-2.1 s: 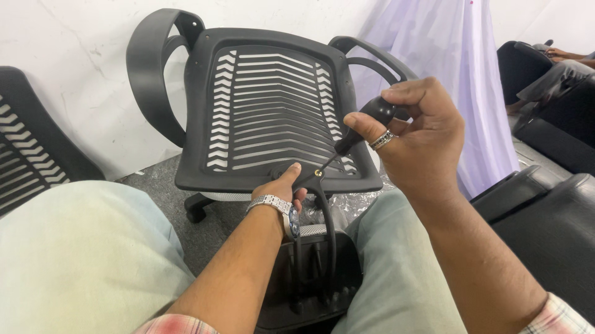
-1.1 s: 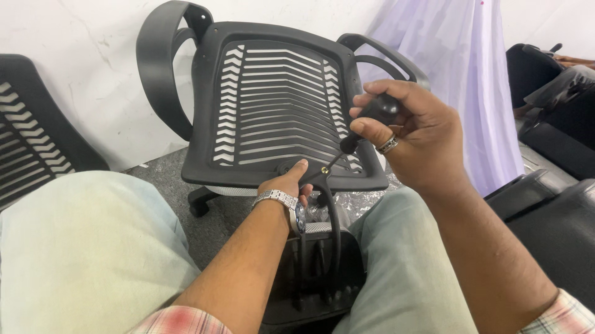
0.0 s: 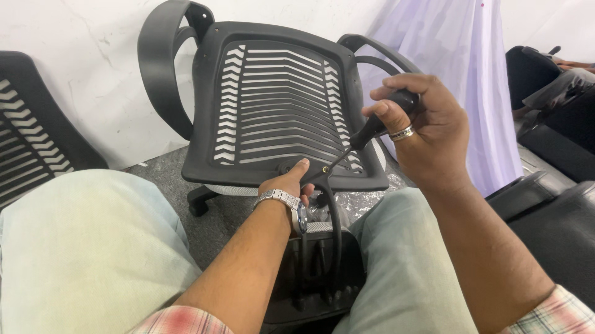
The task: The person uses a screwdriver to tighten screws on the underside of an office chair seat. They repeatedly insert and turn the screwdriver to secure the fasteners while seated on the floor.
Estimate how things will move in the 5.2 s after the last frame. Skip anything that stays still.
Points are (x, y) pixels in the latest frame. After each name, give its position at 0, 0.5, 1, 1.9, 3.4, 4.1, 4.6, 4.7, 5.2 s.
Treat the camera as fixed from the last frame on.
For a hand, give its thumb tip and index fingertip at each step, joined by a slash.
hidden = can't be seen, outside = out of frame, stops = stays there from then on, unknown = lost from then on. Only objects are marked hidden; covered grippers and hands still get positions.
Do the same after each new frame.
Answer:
black-handled screwdriver: (367, 133) (364, 130) (364, 130) (368, 128) (376, 133) (382, 165) (383, 188) (391, 196) (475, 286)
black headrest with forked bracket: (319, 256) (319, 256) (319, 255) (319, 255) (319, 253) (307, 247) stops
left hand: (305, 159)/(300, 177) (306, 159)/(301, 177) (306, 158)/(301, 175) (305, 158)/(301, 176) (308, 162)/(306, 177) (325, 182)/(270, 164) (392, 174)/(395, 180) (392, 176)/(397, 185) (495, 245)/(495, 261)
right hand: (378, 104)/(388, 85) (381, 101)/(388, 73) (406, 98)/(387, 78) (394, 93)/(392, 73) (389, 119)/(413, 82) (434, 162)/(422, 169) (428, 196)/(404, 196) (449, 211)/(416, 209) (549, 288)/(524, 282)

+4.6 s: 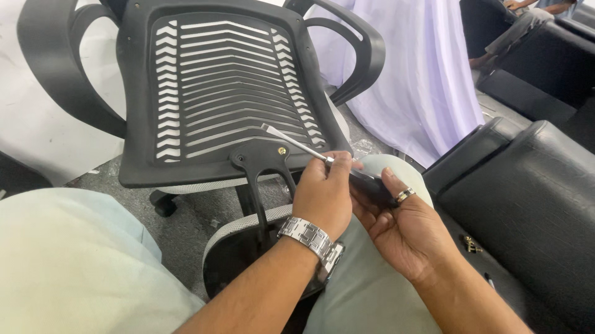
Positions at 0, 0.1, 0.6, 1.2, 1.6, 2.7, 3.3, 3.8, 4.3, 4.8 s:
black-handled screwdriver: (340, 167) (350, 174) (441, 253) (494, 294) (491, 286) (480, 286) stops
left hand: (345, 151)/(351, 156) (347, 152)/(355, 161) (458, 209)/(460, 225) (505, 258)/(505, 283) (506, 249)/(504, 280) (501, 254)/(497, 277) (503, 255)/(498, 277) (502, 256)/(490, 277) (505, 256)/(501, 280) (503, 258)/(493, 279)
right hand: (386, 169)/(363, 172) (409, 181)/(377, 184) (514, 240)/(492, 237) (486, 303)/(482, 302) (479, 301)/(477, 315) (468, 246)/(467, 245) (475, 248)/(479, 247) (472, 246)/(467, 246) (470, 253)/(468, 248) (470, 255)/(467, 253)

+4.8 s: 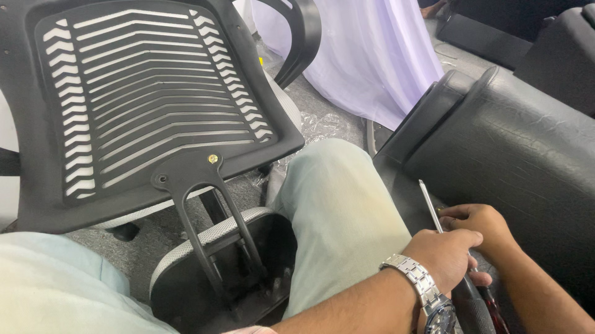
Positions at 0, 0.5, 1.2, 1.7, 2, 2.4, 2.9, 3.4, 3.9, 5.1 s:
left hand: (474, 232)/(467, 254) (476, 231)/(472, 251) (475, 230)/(470, 250) (476, 229)/(468, 247) (478, 230)/(470, 248) (479, 230)/(473, 249) (478, 231)/(472, 248) (477, 232)/(470, 248) (480, 235)/(469, 251) (476, 220)/(470, 237)
right hand: (448, 225)/(445, 222) (454, 225)/(449, 223) (448, 226)/(449, 221) (447, 226)/(448, 223) (448, 230)/(453, 233) (449, 227)/(453, 228) (452, 221)/(451, 222) (444, 225)/(450, 219) (448, 229)/(452, 227) (452, 227)/(445, 228)

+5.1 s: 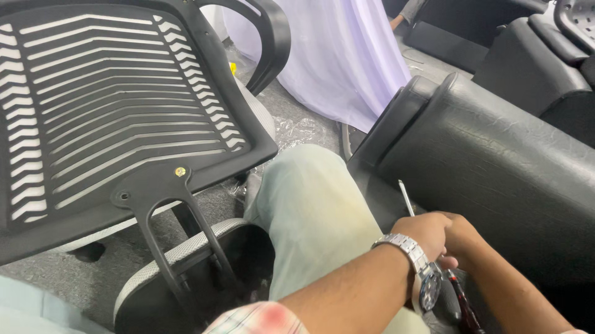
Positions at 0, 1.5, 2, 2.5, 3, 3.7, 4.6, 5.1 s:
black-handled screwdriver: (428, 252) (407, 213) (404, 212) (408, 208) (412, 208) (404, 214) (411, 220) (415, 216)
left hand: (444, 217)/(440, 232) (426, 210)/(413, 219) (423, 206)/(411, 214) (425, 204)/(412, 213) (425, 203)/(413, 211) (426, 205)/(413, 213) (429, 217)/(413, 220) (427, 203)/(423, 214)
right hand: (425, 223)/(419, 224) (442, 216)/(426, 213) (440, 217)/(426, 216) (445, 213)/(433, 208) (441, 213)/(430, 212) (427, 223)/(421, 225) (438, 222)/(431, 222) (423, 224)/(423, 228)

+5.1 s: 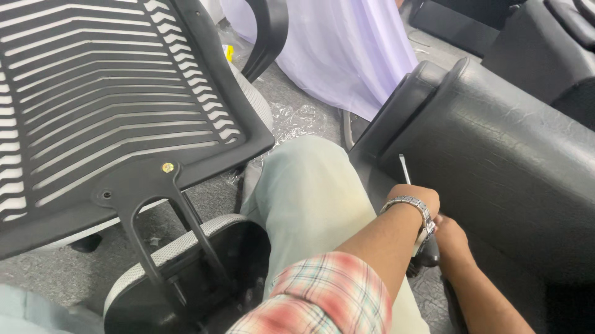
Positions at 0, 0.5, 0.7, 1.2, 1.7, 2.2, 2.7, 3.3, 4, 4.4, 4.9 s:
black-handled screwdriver: (417, 212) (401, 181) (362, 173) (57, 225) (97, 264) (108, 258) (115, 252) (100, 218) (217, 144) (184, 120) (128, 152)
black headrest with forked bracket: (182, 261) (182, 261) (182, 261) (182, 261) (188, 292) (175, 300) (165, 310) outside (134, 327) (152, 313) (179, 288)
left hand: (430, 199)/(426, 211) (407, 148)/(418, 163) (366, 132)/(380, 148) (59, 167)/(93, 186) (103, 202)/(136, 224) (122, 194)/(149, 209) (128, 190)/(145, 210) (78, 177)/(100, 185) (117, 180)/(138, 222) (107, 204)/(124, 260) (128, 175)/(158, 178)
right hand: (425, 219)/(424, 223) (416, 172)/(410, 173) (401, 148)/(398, 151) (221, 172)/(218, 177) (164, 203)/(161, 227) (161, 202)/(158, 226) (151, 204)/(149, 232) (132, 225)/(135, 210) (253, 109)/(242, 112) (199, 64)/(208, 73) (100, 108)/(166, 101)

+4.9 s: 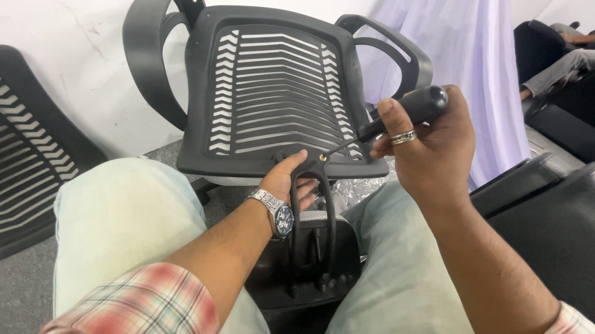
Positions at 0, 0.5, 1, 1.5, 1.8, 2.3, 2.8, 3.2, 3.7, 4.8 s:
black-handled screwdriver: (377, 127) (378, 131) (378, 134) (376, 136) (375, 137) (374, 140) (367, 134) (364, 127) (365, 120) (375, 128)
right hand: (387, 102)/(410, 107) (388, 98)/(420, 110) (387, 101)/(422, 114) (384, 106)/(420, 120) (382, 107)/(416, 121) (382, 110)/(416, 126) (366, 110)/(401, 116) (367, 119)/(380, 92) (389, 93)/(395, 45) (386, 119)/(416, 79)

